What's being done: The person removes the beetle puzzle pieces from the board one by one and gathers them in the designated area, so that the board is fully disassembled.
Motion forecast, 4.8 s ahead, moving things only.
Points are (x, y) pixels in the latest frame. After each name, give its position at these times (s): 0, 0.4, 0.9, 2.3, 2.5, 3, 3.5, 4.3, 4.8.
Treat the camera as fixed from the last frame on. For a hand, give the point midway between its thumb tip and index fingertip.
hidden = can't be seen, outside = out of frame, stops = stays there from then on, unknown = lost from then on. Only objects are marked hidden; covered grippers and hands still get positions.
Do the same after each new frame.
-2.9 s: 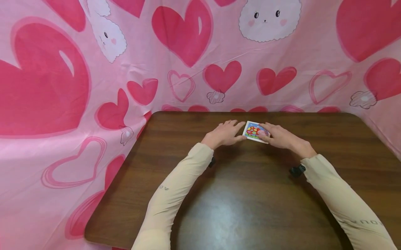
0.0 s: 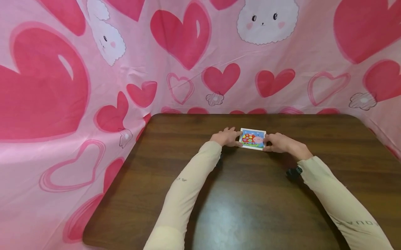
white-framed beetle puzzle board: (252, 139) (250, 141) (245, 145) (238, 155) stops
blue jigsaw piece with red-yellow patch: (246, 133) (243, 135) (239, 139) (230, 148) stops
blue jigsaw edge piece with tabs: (253, 133) (251, 136) (246, 139) (237, 148) stops
blue jigsaw corner piece: (260, 135) (258, 137) (253, 140) (245, 149) (245, 149) (245, 149) hidden hidden hidden
right hand: (265, 149) (263, 150) (258, 153) (251, 164) (250, 165) (249, 159) (238, 151) (230, 151) (230, 152)

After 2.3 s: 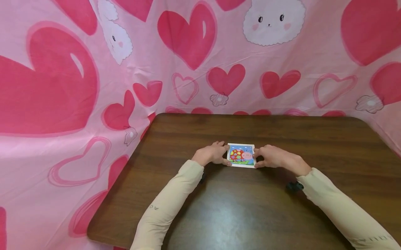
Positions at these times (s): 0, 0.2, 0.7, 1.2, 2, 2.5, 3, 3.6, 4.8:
right hand: (254, 164) (254, 165) (252, 159) (241, 151) (234, 151) (234, 152) (234, 153) (234, 152) (234, 146)

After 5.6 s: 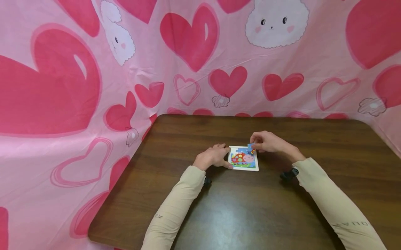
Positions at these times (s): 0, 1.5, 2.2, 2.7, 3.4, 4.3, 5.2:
blue jigsaw piece with red-yellow patch: (250, 149) (273, 151) stops
right hand: (253, 147) (276, 150) (269, 148) (258, 148) (248, 151) (244, 154) (244, 153)

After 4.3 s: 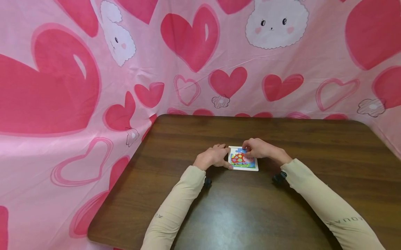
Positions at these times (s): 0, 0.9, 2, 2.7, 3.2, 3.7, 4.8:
blue jigsaw edge piece with tabs: (242, 151) (242, 151) (241, 150) (241, 150) (248, 148) (259, 146) (283, 150)
right hand: (244, 154) (244, 154) (243, 152) (243, 153) (251, 151) (264, 150) (287, 149)

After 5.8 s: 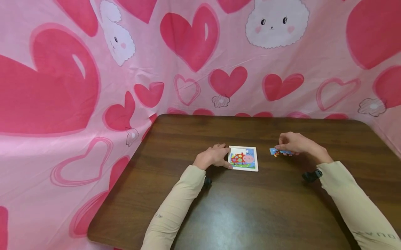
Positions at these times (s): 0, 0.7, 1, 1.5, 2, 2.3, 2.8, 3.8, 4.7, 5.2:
blue jigsaw corner piece: (250, 151) (250, 151) (250, 151) (250, 151) (250, 152) (250, 151) (250, 151) (249, 150) (269, 147) (281, 147)
right hand: (281, 148) (259, 148) (254, 152) (253, 154) (252, 155) (252, 155) (251, 153) (249, 152) (272, 149) (284, 148)

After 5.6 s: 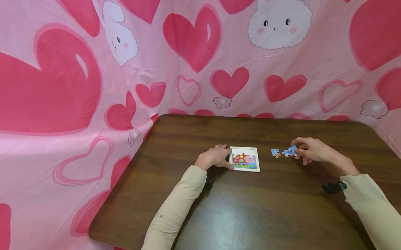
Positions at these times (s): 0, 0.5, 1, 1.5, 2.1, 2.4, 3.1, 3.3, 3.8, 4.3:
blue jigsaw corner piece: (293, 150) (298, 151) (302, 154) (303, 156) stops
right hand: (295, 150) (301, 152) (304, 154) (304, 155) (287, 151) (277, 149) (256, 151) (252, 152) (241, 157) (239, 159)

